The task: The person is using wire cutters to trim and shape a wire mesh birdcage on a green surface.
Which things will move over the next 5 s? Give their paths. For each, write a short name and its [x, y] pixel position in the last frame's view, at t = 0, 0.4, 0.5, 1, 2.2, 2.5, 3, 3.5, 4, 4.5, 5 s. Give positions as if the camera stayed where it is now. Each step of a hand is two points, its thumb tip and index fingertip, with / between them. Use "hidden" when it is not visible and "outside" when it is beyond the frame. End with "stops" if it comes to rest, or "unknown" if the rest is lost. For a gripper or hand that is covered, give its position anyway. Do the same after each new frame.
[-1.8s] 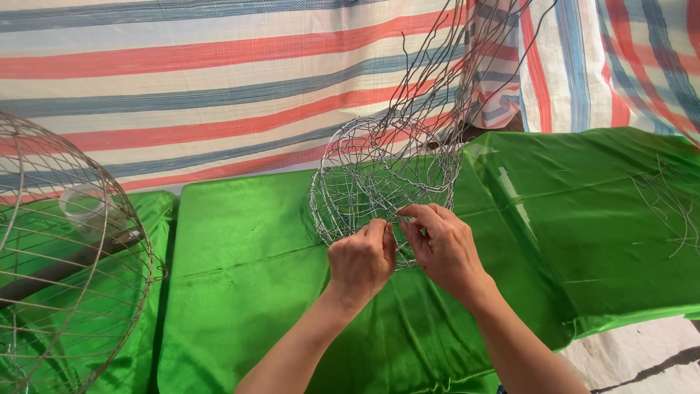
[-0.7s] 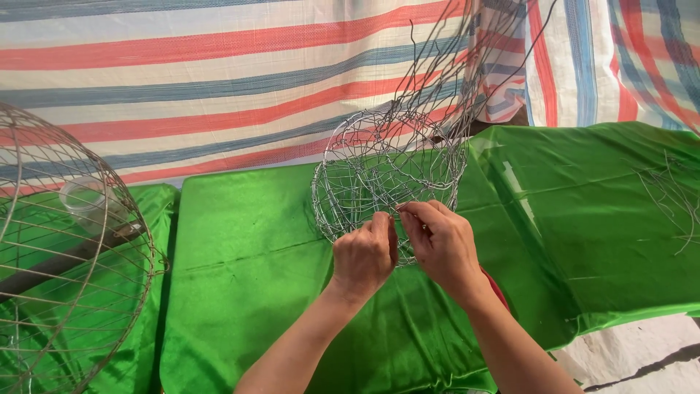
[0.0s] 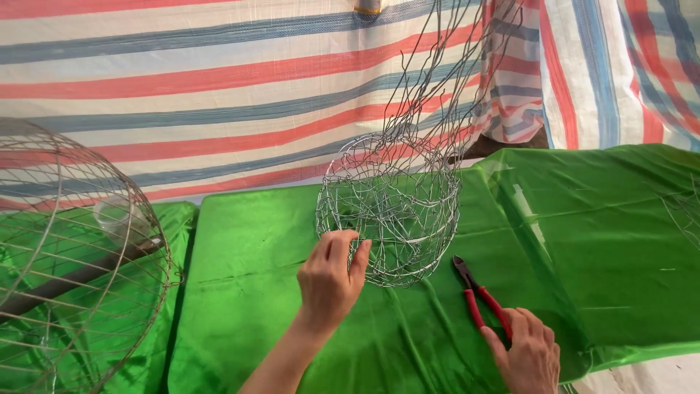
small unfinished wire birdcage: [389, 208] [394, 212] [393, 212] [394, 216] [387, 226] [387, 226] [384, 226] [379, 226] [371, 229] stops
red-handled wire cutters: [476, 293] [484, 300] [486, 302] [498, 301] [539, 381] [459, 340] [404, 300] [361, 305] [299, 309] [305, 304] [302, 312]
left hand: [369, 243]/[357, 240] [408, 270]/[386, 234] [408, 263]/[391, 228] [415, 248]/[410, 242] [385, 265]/[356, 246] [381, 265]/[361, 245] [381, 271]/[359, 246] [393, 281]/[371, 256] [391, 286]/[369, 262] stops
right hand: [485, 332]/[506, 316] [476, 331]/[489, 326] [478, 330]/[490, 331] [511, 311]/[491, 316] [485, 339]/[463, 321] [455, 320]/[436, 298] [431, 293]/[451, 287] [435, 293]/[467, 295] [431, 290]/[472, 301] [433, 289]/[473, 293] [430, 290]/[469, 291]

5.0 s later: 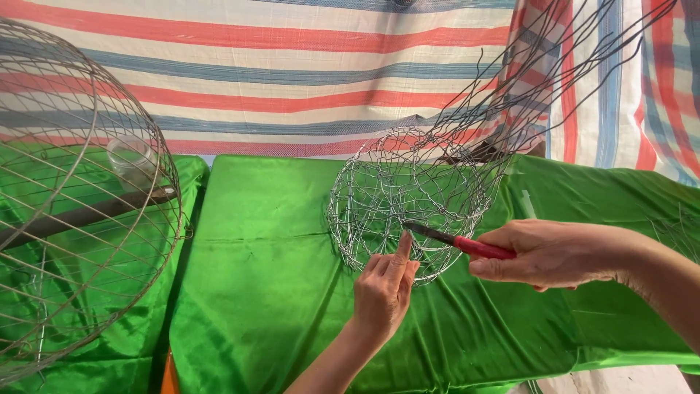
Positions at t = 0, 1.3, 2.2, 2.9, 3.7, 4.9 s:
left hand: [417, 266]/[402, 239] [406, 240]/[405, 222] [409, 236]/[399, 218] [411, 244]/[403, 230] [409, 245]/[398, 231] [407, 248]/[403, 247]
right hand: [469, 269]/[507, 274] [457, 282]/[487, 281] [461, 274]/[489, 284] [463, 265]/[504, 276] [457, 271]/[486, 283] [469, 271]/[478, 281]

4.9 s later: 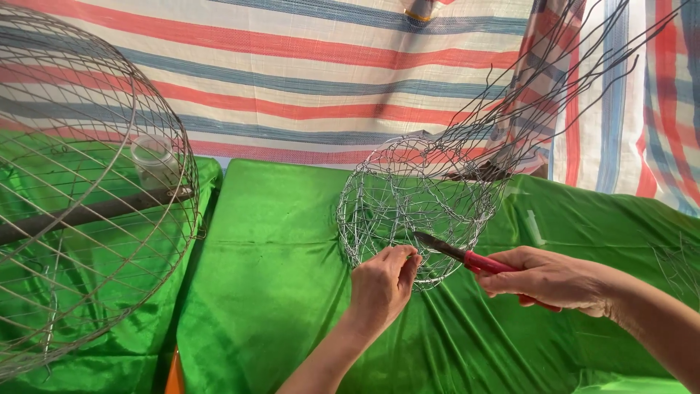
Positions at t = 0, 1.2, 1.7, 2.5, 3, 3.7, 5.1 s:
left hand: [419, 259]/[415, 258] [417, 259]/[413, 260] [415, 259]/[412, 260] [415, 258]/[412, 259] [416, 259]/[412, 260] [416, 259]/[412, 259] [396, 243]/[392, 234]
right hand: [480, 285]/[488, 296] [480, 278]/[466, 277] [474, 280]/[467, 282] [477, 286]/[459, 276] [476, 286]/[457, 282] [478, 287]/[461, 279] [465, 273]/[483, 272]

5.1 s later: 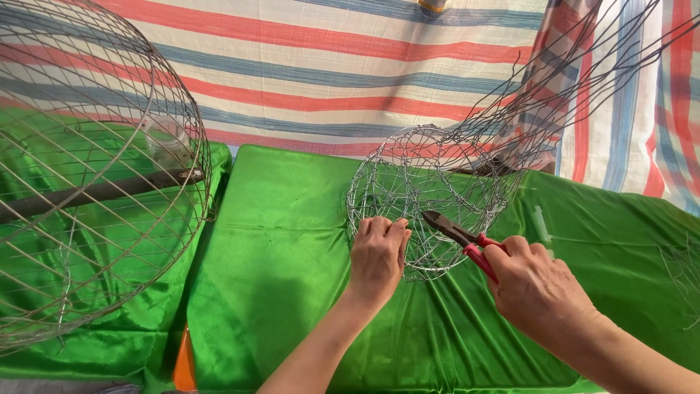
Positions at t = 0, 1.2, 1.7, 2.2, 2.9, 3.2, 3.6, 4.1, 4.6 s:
small unfinished wire birdcage: [424, 201] [434, 200] [435, 197] [434, 195] [433, 197] [442, 199] [449, 198] [439, 193] [432, 186]
red-handled wire cutters: [474, 244] [493, 276] [487, 272] [473, 275] [475, 275] [496, 291] [480, 305] [483, 292] [531, 278]
left hand: [408, 232]/[403, 223] [429, 257]/[413, 230] [436, 256]/[411, 220] [435, 247]/[413, 219] [437, 233]/[421, 218] [392, 224]/[397, 214] [420, 184]/[422, 176] [426, 197]/[427, 183] [431, 203]/[433, 188]
right hand: [476, 263]/[494, 263] [453, 290]/[453, 269] [446, 289]/[446, 269] [439, 291]/[438, 274] [444, 291]/[440, 276] [477, 313]/[473, 300] [471, 326]/[476, 318] [477, 296]/[482, 284] [444, 222]/[442, 206]

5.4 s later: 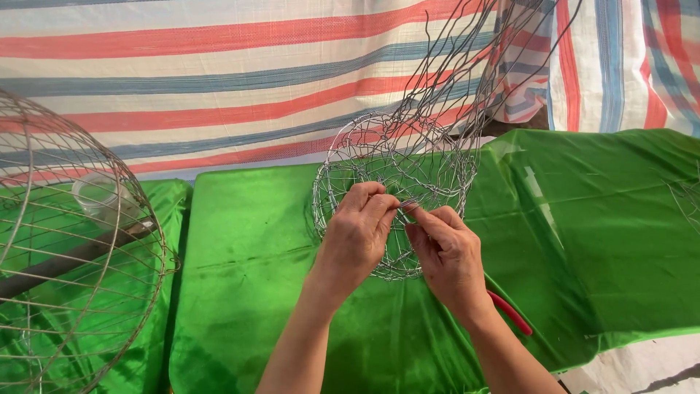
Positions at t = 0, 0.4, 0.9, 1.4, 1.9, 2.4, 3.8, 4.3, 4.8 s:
small unfinished wire birdcage: [394, 194] [394, 194] [392, 195] [394, 195] [398, 198] [397, 196] [384, 199] stops
red-handled wire cutters: [498, 302] [498, 302] [498, 302] [498, 302] [498, 302] [475, 292] [470, 260] [445, 254] [456, 242]
left hand: [395, 207]/[397, 204] [411, 216]/[396, 215] [408, 223]/[398, 222] [408, 218]/[397, 220] [390, 233]/[383, 234] [400, 241]/[374, 234] [385, 224]/[365, 233] stops
right hand: [411, 225]/[403, 209] [410, 235]/[411, 244] [406, 239]/[409, 251] [404, 239]/[406, 235] [413, 244]/[409, 230] [490, 333]/[508, 307] [500, 307]/[492, 274] [455, 275]/[483, 290] [476, 265]/[489, 263]

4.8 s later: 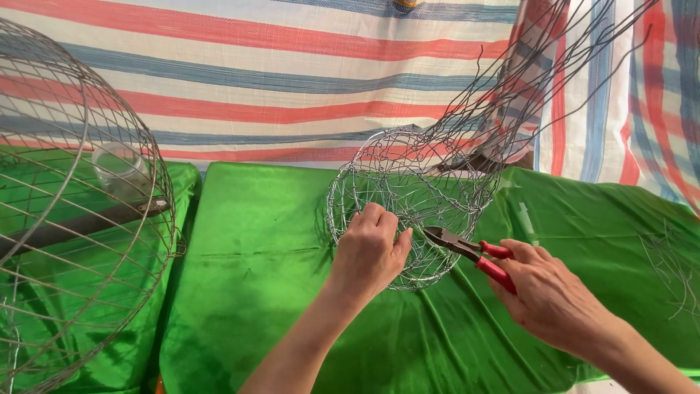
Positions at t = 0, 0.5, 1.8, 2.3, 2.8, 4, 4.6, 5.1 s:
red-handled wire cutters: [481, 254] [477, 244] [473, 245] [472, 252] [475, 247] [472, 247] [466, 258] [453, 266]
right hand: [488, 281]/[497, 281] [490, 271]/[524, 292] [487, 272]/[517, 291] [484, 277]/[506, 280] [481, 275]/[507, 291] [493, 272]/[519, 289] [478, 283]/[480, 311] [463, 294]/[459, 321]

